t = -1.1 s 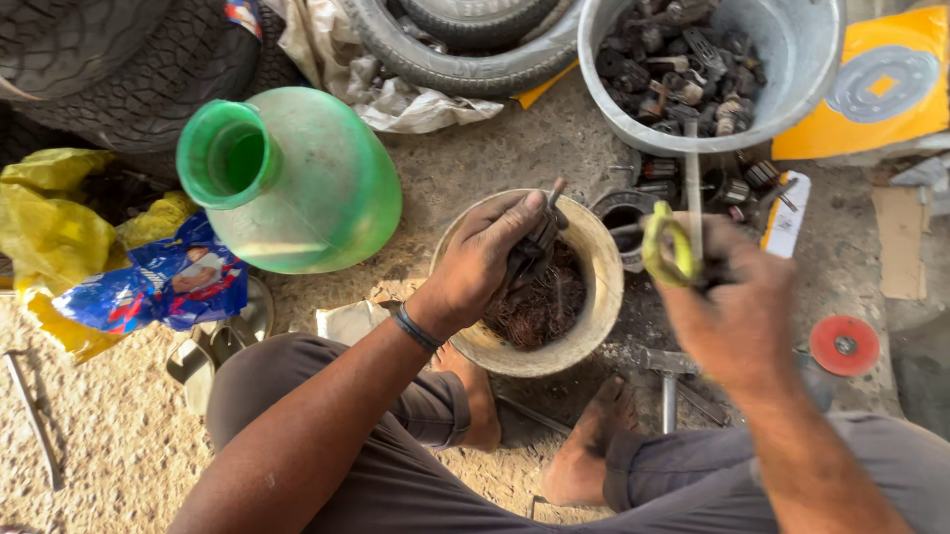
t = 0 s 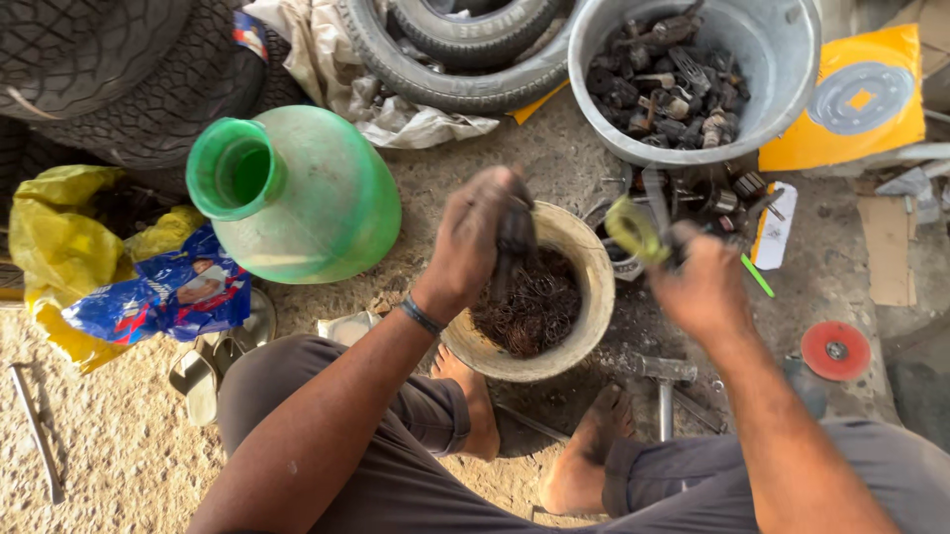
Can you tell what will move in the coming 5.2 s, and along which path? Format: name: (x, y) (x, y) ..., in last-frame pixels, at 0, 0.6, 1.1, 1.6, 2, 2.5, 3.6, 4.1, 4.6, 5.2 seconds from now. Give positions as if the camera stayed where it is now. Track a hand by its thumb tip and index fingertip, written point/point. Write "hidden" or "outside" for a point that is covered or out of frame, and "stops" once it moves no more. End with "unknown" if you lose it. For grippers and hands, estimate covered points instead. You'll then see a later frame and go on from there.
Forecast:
yellow-handled scissors: (649, 225) (603, 306) (705, 258) (622, 263) (671, 221) (675, 245) (636, 255) (634, 239) (569, 274) (667, 242)
dark motor armature with shaft: (512, 230) (515, 242) (422, 154) (507, 221) (528, 244) (490, 226) (499, 204) (483, 205) (536, 224) (535, 232)
left hand: (504, 178)/(525, 206) (532, 211)/(518, 209) (434, 123)/(421, 144) (526, 181)/(509, 211) (548, 217)/(537, 233) (467, 155)/(506, 204) (470, 146)/(508, 181) (449, 144)/(492, 178) (529, 175)/(528, 199) (574, 232)/(560, 228)
right hand: (647, 259)/(660, 243) (572, 278)/(566, 279) (651, 266)/(656, 264) (594, 261)/(591, 242) (626, 230)/(630, 233) (628, 243)/(623, 246) (596, 268)/(600, 271) (604, 255)/(606, 254) (554, 287)/(554, 256) (619, 250)/(619, 229)

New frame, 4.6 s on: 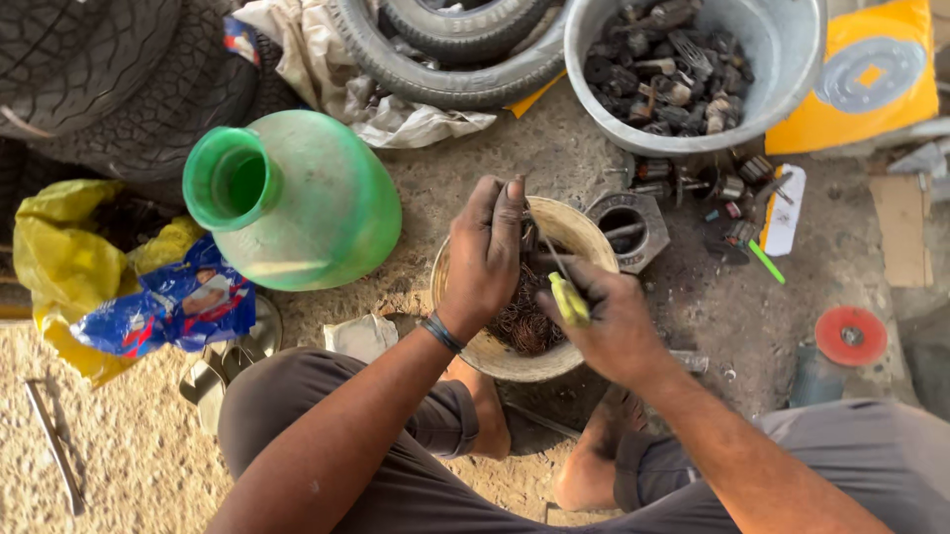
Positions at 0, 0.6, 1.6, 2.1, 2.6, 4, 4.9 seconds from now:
yellow-handled scissors: (561, 285) (657, 248) (704, 215) (703, 220) (709, 232) (660, 296) (661, 288)
dark motor armature with shaft: (524, 237) (525, 245) (554, 283) (551, 300) (564, 297) (533, 186) (542, 252)
left hand: (513, 190)/(515, 212) (563, 243)/(550, 239) (586, 279)/(600, 278) (590, 282)/(599, 280) (602, 294)/(614, 290) (571, 189)/(579, 183) (561, 225)/(590, 200)
right hand: (547, 298)/(545, 267) (610, 258)/(609, 236) (663, 209)/(681, 207) (652, 206)/(671, 204) (656, 220)/(677, 216) (605, 289)/(623, 282) (605, 284)/(629, 279)

